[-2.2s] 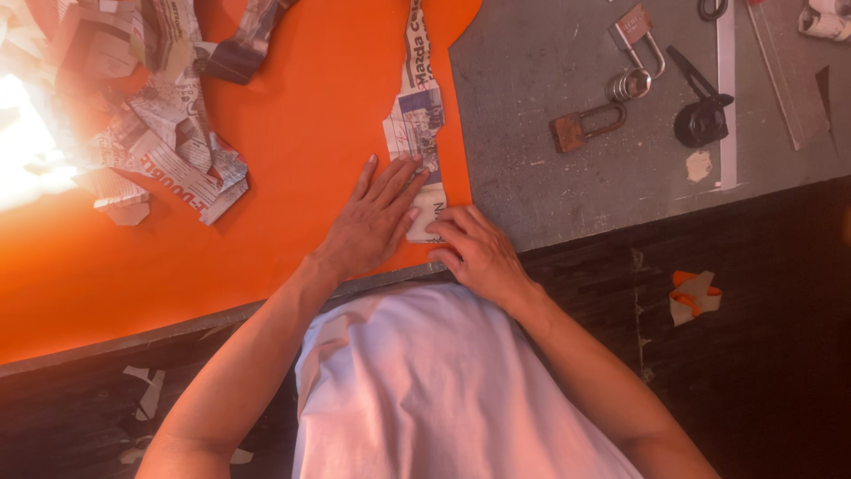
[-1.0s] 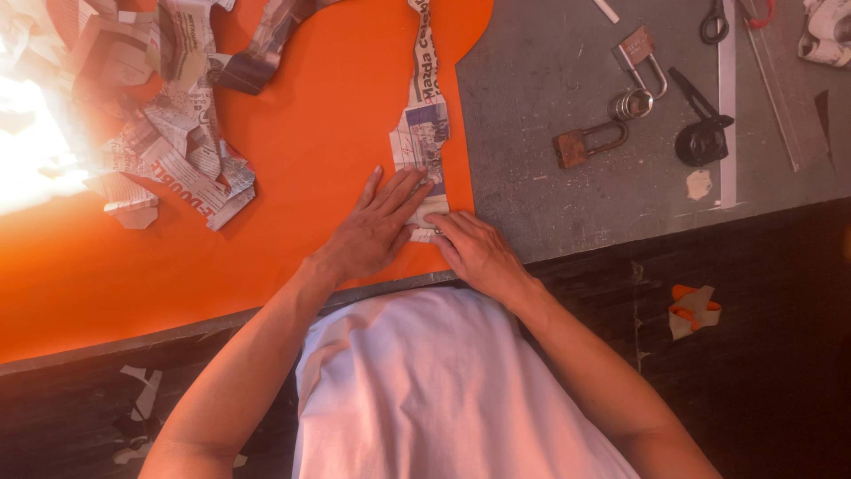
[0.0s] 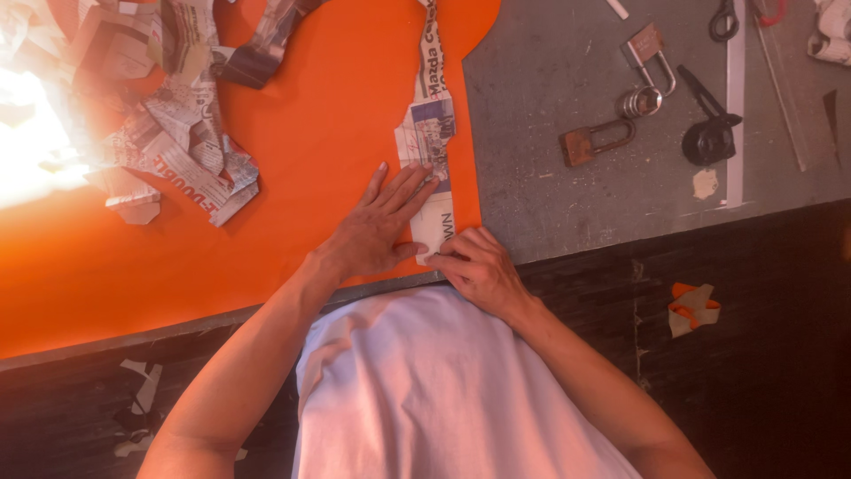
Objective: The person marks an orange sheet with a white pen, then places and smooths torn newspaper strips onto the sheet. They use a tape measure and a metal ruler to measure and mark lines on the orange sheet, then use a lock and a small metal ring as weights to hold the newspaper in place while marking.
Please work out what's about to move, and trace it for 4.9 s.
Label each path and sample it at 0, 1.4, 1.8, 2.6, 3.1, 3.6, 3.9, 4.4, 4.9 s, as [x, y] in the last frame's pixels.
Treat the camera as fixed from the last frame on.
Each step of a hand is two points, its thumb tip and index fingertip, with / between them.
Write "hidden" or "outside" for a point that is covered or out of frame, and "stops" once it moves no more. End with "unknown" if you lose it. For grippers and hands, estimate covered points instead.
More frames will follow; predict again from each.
long newspaper pattern strip with Mazda headline: [428, 116] [429, 105] [427, 102] [442, 87] [440, 64] [441, 65] [438, 63] [443, 61] [449, 64]
left hand: [426, 255]/[434, 180] [430, 245]/[436, 171] [428, 263]/[437, 166] [444, 110]/[450, 71] [444, 18]/outside outside outside outside outside
right hand: [436, 268]/[428, 261] [443, 263]/[429, 210] [441, 240]/[442, 192] [448, 215]/[433, 167] [453, 203]/[437, 151] [455, 196]/[440, 146] [454, 195]/[438, 144] [456, 189]/[440, 140] [460, 190]/[443, 141]

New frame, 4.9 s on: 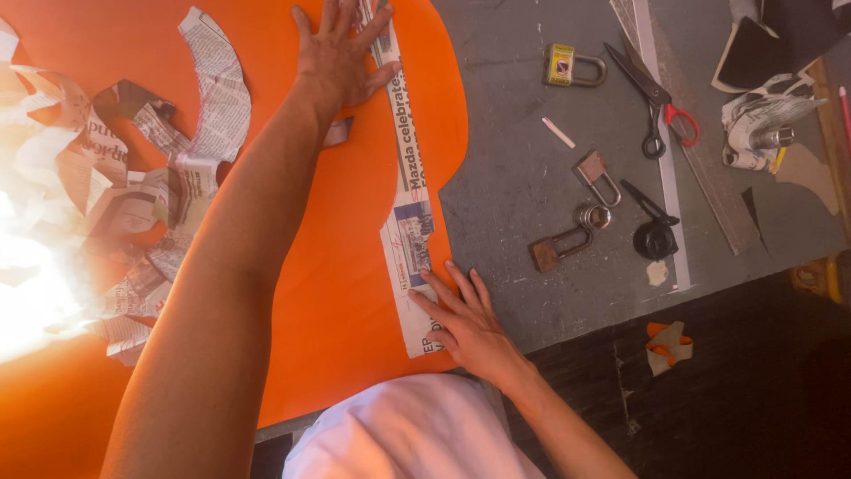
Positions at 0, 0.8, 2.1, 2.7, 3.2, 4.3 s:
long newspaper pattern strip with Mazda headline: [412, 208] [381, 223] [381, 223] [425, 226] [423, 245] [429, 305]
white marking pen: [558, 133] [533, 139] [542, 352] [427, 372] [434, 358] [430, 397]
black tape measure with strap: [654, 239] [654, 239] [521, 392] [437, 451] [431, 443] [431, 451]
left hand: [394, 67]/[385, 7] [464, 296]/[462, 257] [569, 434]/[542, 408] outside [432, 478]/outside [432, 476]/outside
right hand: [431, 336]/[412, 296] [546, 156]/[553, 126] [550, 418]/[544, 406] [437, 438]/[423, 417] [448, 416]/[420, 411] [445, 434]/[436, 430]

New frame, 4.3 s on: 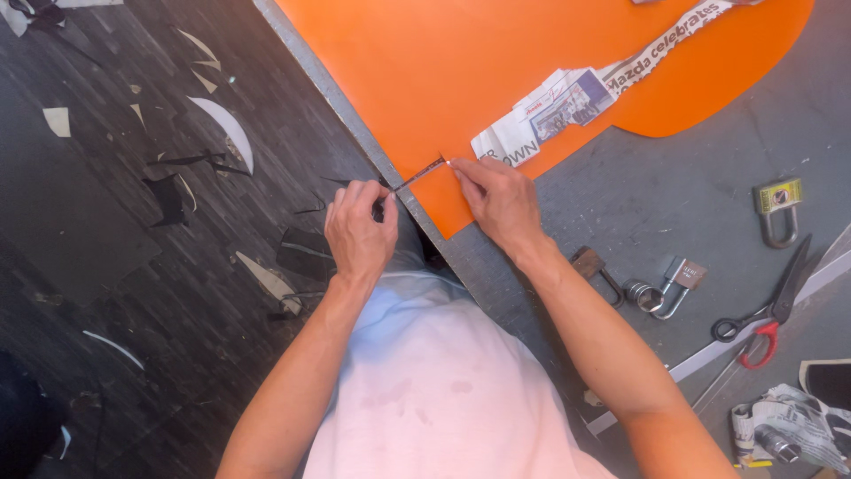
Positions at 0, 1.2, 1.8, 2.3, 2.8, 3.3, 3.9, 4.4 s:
long newspaper pattern strip with Mazda headline: [592, 90] [592, 90] [592, 90] [592, 90] [592, 90] [592, 90] [649, 87] [649, 90]
white marking pen: [453, 165] [478, 170] [470, 186] [465, 188] [464, 180] [609, 208] [684, 192] [684, 192]
black tape measure with strap: [378, 210] [393, 231] [394, 229] [389, 230] [387, 227] [384, 130] [418, 45] [418, 45]
left hand: [392, 196]/[385, 200] [408, 219]/[401, 223] [411, 214]/[403, 222] [410, 216]/[401, 222] [411, 215]/[400, 222] [431, 116]/[424, 86] [544, 131]/[569, 123] [547, 148]/[557, 137]
right hand: [461, 175]/[458, 164] [488, 182]/[481, 165] [480, 192]/[475, 179] [478, 192]/[474, 182] [478, 187]/[474, 179] [605, 229]/[608, 211] [558, 175]/[573, 158] [542, 175]/[558, 162]

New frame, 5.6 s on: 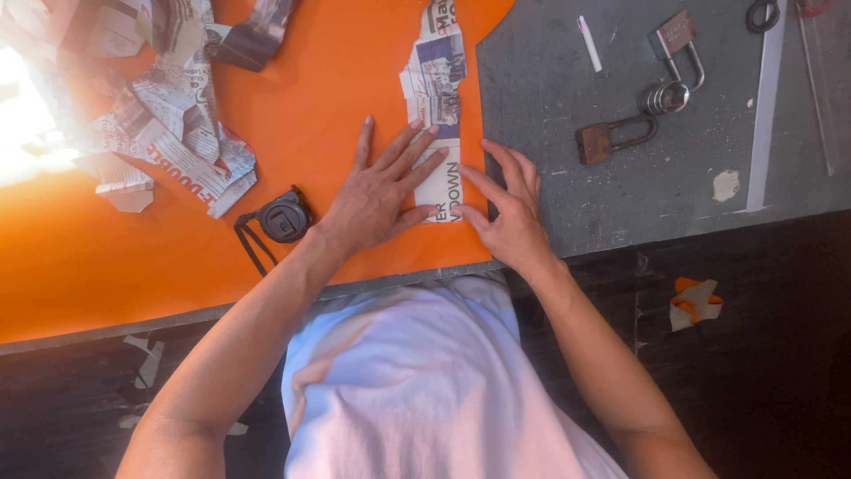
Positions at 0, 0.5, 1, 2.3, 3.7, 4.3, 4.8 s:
rusty brown padlock: [613, 138] [613, 138] [613, 138] [613, 138] [598, 135] [580, 139] [443, 184]
left hand: [435, 219]/[445, 150] [427, 228]/[445, 152] [426, 226]/[442, 149] [428, 227]/[443, 149] [419, 226]/[440, 149] [425, 227]/[445, 150] [423, 233]/[424, 124]
right hand: [455, 215]/[459, 171] [455, 217]/[459, 172] [479, 193]/[482, 163] [458, 208]/[469, 210] [601, 129]/[700, 94] [552, 168]/[590, 117] [442, 229]/[437, 192]

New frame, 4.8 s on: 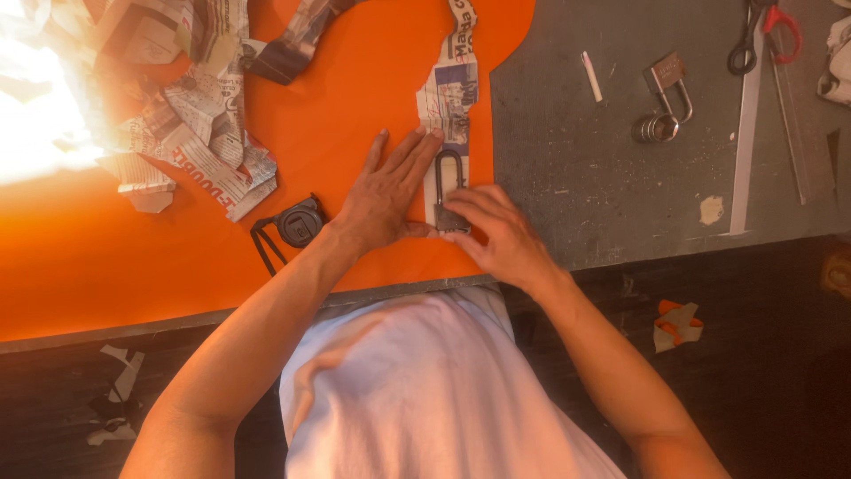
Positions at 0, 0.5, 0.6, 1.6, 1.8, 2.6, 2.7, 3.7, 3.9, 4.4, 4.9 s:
long newspaper pattern strip with Mazda headline: [452, 77] [452, 77] [452, 77] [452, 77] [452, 77] [452, 77] [452, 77] [454, 66] [456, 59] [465, 52] [469, 49]
shiny metal socket ring: [656, 129] [656, 129] [656, 129] [656, 129] [656, 129] [656, 129] [656, 129] [656, 129] [656, 129] [681, 115] [473, 91]
left hand: [431, 243]/[434, 139] [430, 242]/[436, 138] [429, 242]/[436, 141] [430, 245]/[438, 146] [430, 245]/[437, 146] [428, 245]/[437, 143] [428, 245]/[436, 143] [429, 138]/[451, 106] [427, 113]/[455, 79] [446, 98]/[465, 58] [445, 97]/[467, 36]
right hand: [451, 238]/[446, 203] [449, 162]/[448, 123] [446, 159]/[446, 118] [467, 242]/[454, 204] [471, 241]/[455, 205] [466, 238]/[454, 202] [466, 238]/[454, 202] [576, 151]/[590, 121] [660, 131]/[697, 102] [657, 120]/[696, 97] [464, 115]/[473, 61]

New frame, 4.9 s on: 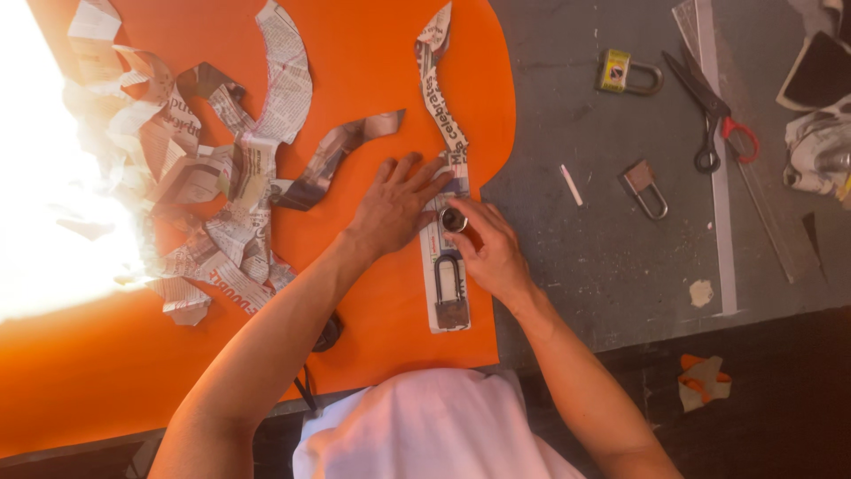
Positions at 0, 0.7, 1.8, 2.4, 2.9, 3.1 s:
long newspaper pattern strip with Mazda headline: [453, 176] [443, 177] [426, 188] stops
shiny metal socket ring: [453, 220] [427, 195] stops
left hand: [433, 218]/[449, 173] [422, 175]/[443, 139] [418, 75]/[413, 29] [440, 82]/outside stops
right hand: [448, 235]/[453, 196] [481, 176]/[486, 146] [463, 168]/[457, 144] [438, 174]/[429, 143] stops

